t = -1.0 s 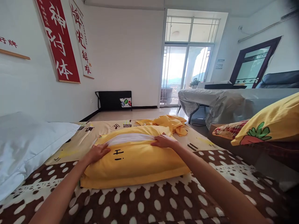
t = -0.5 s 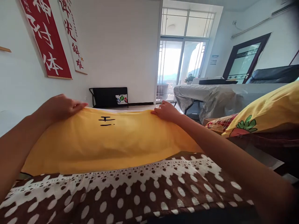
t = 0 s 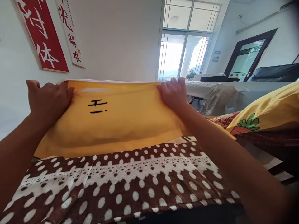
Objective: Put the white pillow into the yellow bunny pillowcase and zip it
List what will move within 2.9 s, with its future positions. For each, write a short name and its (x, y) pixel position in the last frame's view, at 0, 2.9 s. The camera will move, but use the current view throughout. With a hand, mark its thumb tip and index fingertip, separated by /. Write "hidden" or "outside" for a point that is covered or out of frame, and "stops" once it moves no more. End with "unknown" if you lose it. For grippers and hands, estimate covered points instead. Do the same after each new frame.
yellow bunny pillowcase: (117, 117) (101, 131)
white inner pillow: (114, 82) (91, 183)
right hand: (158, 87)/(161, 93) (189, 77)/(194, 81)

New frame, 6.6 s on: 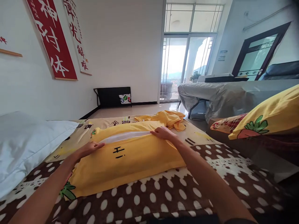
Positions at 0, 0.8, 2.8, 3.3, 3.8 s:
yellow bunny pillowcase: (128, 159) (127, 149) (128, 145) (132, 150) (128, 138)
white inner pillow: (127, 136) hidden hidden hidden (122, 174)
left hand: (108, 143)/(100, 152) (101, 127)/(95, 126) unknown
right hand: (149, 132)/(156, 137) (157, 118)/(159, 116) (178, 165)/(177, 161) (187, 134)/(186, 133) (190, 98)/(190, 103)

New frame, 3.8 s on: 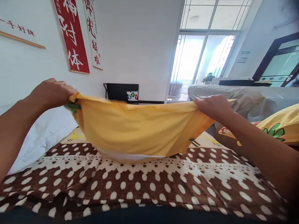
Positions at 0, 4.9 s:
yellow bunny pillowcase: (136, 128) (135, 86)
white inner pillow: (128, 157) (139, 114)
left hand: (70, 98)/(69, 101) (133, 21)/(127, 19)
right hand: (203, 96)/(202, 102) (164, 18)/(164, 6)

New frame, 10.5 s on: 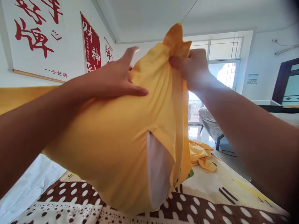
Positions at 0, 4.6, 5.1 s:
yellow bunny pillowcase: (126, 134) (132, 201) (132, 200)
white inner pillow: (159, 171) (139, 161) (138, 162)
right hand: (168, 57)/(172, 64) outside unknown

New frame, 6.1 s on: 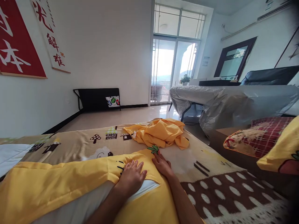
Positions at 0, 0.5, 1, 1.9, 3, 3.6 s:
yellow bunny pillowcase: (93, 184) (89, 181) (89, 179) (85, 178) (85, 175) (92, 169)
white inner pillow: (86, 205) (79, 214) (82, 223) outside outside outside
left hand: (145, 171)/(143, 163) (136, 168)/(139, 157) (149, 183)/(150, 193) (155, 189)/(155, 191) (156, 189)/(164, 177) (160, 184)/(156, 187)
right hand: (154, 159)/(154, 154) (141, 177)/(139, 175) (148, 167)/(144, 166) (155, 161)/(150, 157) (156, 160)/(150, 156) (158, 158)/(151, 147)

